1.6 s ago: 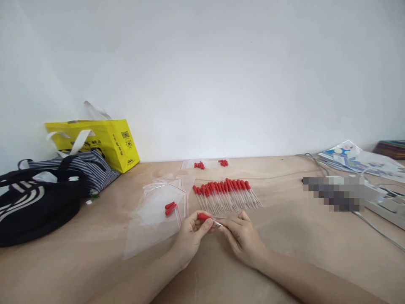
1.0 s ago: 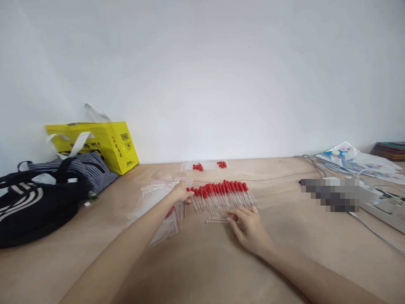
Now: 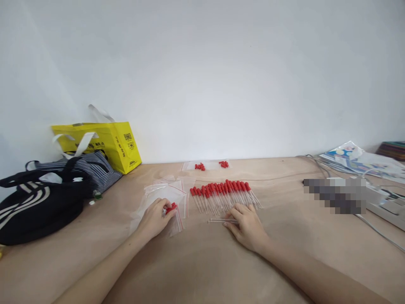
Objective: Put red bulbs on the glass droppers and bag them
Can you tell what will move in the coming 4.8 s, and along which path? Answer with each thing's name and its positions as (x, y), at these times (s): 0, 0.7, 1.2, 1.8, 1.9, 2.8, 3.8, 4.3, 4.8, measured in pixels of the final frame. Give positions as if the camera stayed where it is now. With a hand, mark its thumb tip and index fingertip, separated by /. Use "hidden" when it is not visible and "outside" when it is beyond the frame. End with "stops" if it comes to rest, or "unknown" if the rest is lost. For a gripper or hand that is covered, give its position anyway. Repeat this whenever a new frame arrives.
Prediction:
red rubber bulb: (171, 209) (188, 213) (207, 217) (204, 222) (205, 223) (208, 227) (178, 192) (186, 188) (188, 190)
clear glass dropper tube: (221, 220) (221, 220) (222, 214) (219, 221) (220, 223) (218, 228) (193, 203) stops
left hand: (175, 210)/(171, 211) (189, 213)/(190, 215) (207, 219)/(213, 219) (209, 221)/(211, 225) (209, 223)/(211, 227) (212, 227)/(213, 232) (187, 192)/(182, 185) (192, 184)/(191, 183) (177, 197)/(177, 198)
right hand: (227, 222)/(228, 222) (228, 219)/(229, 222) (234, 218)/(224, 214) (231, 224)/(222, 227) (230, 226)/(224, 231) (225, 229)/(223, 237) (231, 221)/(224, 214) (230, 224)/(227, 222) (228, 237)/(229, 229)

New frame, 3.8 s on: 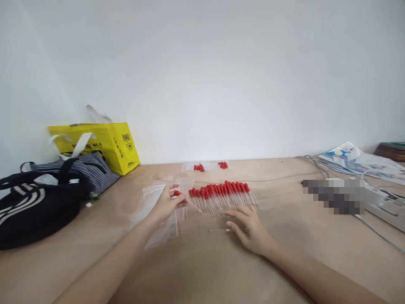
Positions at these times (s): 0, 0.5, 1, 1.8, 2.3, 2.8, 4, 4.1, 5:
red rubber bulb: (177, 193) (185, 189) (188, 192) (188, 192) (188, 192) (188, 192) (188, 192) (188, 192) hidden
red rubber bulb: (171, 206) (171, 206) (173, 205) (208, 221) (205, 222) (208, 230) (199, 214) (199, 214) (190, 196)
clear glass dropper tube: (220, 231) (220, 231) (220, 231) (222, 221) (218, 221) (218, 230) (213, 220) (213, 220) (198, 208)
left hand: (186, 194)/(181, 186) (191, 185)/(190, 184) (176, 198)/(176, 200) (208, 222)/(213, 223) (208, 224)/(210, 226) (209, 230)/(212, 235) (207, 215)/(202, 210) (207, 214)/(202, 212) unknown
right hand: (230, 223)/(224, 216) (229, 226)/(226, 224) (228, 239)/(229, 232) (233, 220)/(229, 223) (230, 224)/(220, 222) (236, 234)/(225, 235) (220, 224)/(214, 228) (219, 225)/(213, 228) (227, 227)/(220, 224)

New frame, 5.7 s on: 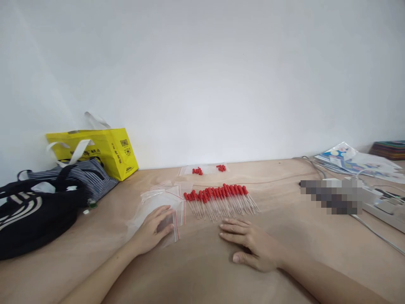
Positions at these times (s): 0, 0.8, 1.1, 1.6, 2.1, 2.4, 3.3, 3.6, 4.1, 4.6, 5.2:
clear zip bag: (158, 231) (171, 257) (204, 251) (204, 249) (206, 254) (206, 255) (208, 251) (207, 251) (207, 249) (212, 246) (220, 244)
glass dropper with red bulb: hidden hidden hidden hidden hidden hidden hidden (229, 192) (239, 190) (238, 219) (220, 236)
left hand: (172, 224)/(176, 212) (187, 226)/(188, 219) (215, 223)/(217, 220) (217, 270)/(220, 236) (217, 266)/(220, 234) (218, 265)/(220, 233) (212, 252)/(215, 230) (212, 252)/(216, 231) (213, 251)/(215, 230) (216, 243)/(218, 227) (223, 243)/(221, 227)
right hand: (234, 264)/(219, 237) (232, 259)/(218, 234) (233, 246)/(222, 233) (233, 245)/(225, 241) (234, 255)/(225, 249) (238, 287)/(221, 260) (231, 193)/(233, 196) (223, 184)/(226, 184) (238, 173)/(238, 180) (245, 205)/(246, 210) (231, 232)/(232, 221)

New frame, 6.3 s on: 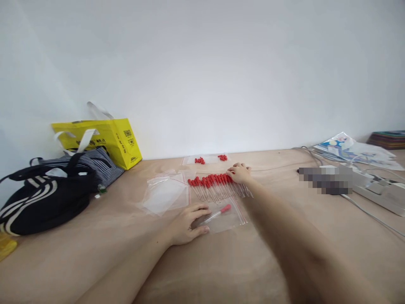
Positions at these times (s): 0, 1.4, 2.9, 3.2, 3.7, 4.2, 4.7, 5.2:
glass dropper with red bulb: (235, 178) (238, 204) (220, 214) stops
glass dropper with red bulb: hidden hidden (254, 172) (254, 193) (229, 215) (222, 217) stops
glass dropper with red bulb: hidden hidden hidden hidden hidden (249, 183) (243, 181) (253, 193)
right hand: (227, 172)/(227, 172) (245, 192)/(247, 196) (252, 166)/(254, 165) (255, 185)/(258, 181) (239, 213)/(237, 213) (243, 183)/(246, 186) (238, 182)/(237, 176) (250, 189)/(254, 177)

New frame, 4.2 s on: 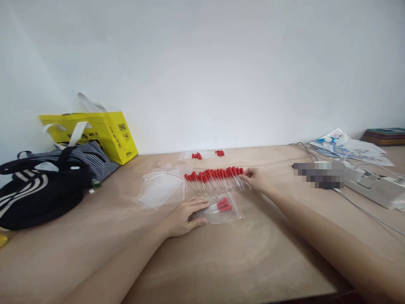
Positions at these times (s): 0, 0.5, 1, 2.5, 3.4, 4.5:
glass dropper with red bulb: (245, 178) (239, 176) (249, 188) (217, 213) stops
glass dropper with red bulb: hidden hidden hidden hidden (241, 175) (238, 203)
right hand: (239, 178)/(242, 180) (234, 177)/(233, 171) (245, 184)/(250, 172) (237, 192)/(237, 195) (236, 171)/(238, 176) (247, 197)/(246, 196)

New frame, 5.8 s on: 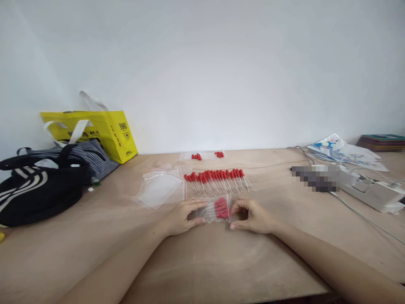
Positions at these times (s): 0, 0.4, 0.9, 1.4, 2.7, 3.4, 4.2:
clear zip bag: (213, 210) (212, 210) (203, 211) (200, 209) (192, 205) stops
glass dropper with red bulb: (213, 204) (212, 205) (207, 204) (204, 201) hidden hidden hidden
glass dropper with red bulb: (213, 208) (213, 208) (206, 208) (202, 203) hidden hidden hidden
glass dropper with red bulb: (214, 211) (213, 211) (205, 212) (199, 206) hidden hidden hidden
glass dropper with red bulb: (215, 215) (215, 214) (205, 215) (197, 209) hidden hidden hidden
glass dropper with red bulb: (216, 217) (216, 217) (207, 218) (196, 212) hidden hidden hidden
left hand: (205, 222)/(209, 204) (205, 223)/(209, 204) (192, 218)/(200, 206) (181, 197)/(189, 198) (190, 219)/(192, 222) (199, 216)/(204, 215) (203, 213)/(204, 214)
right hand: (231, 226)/(234, 218) (231, 217)/(238, 223) (228, 230)/(220, 228) (228, 208)/(222, 204) (213, 207)/(217, 211) (212, 212)/(216, 214) (208, 214)/(212, 216)

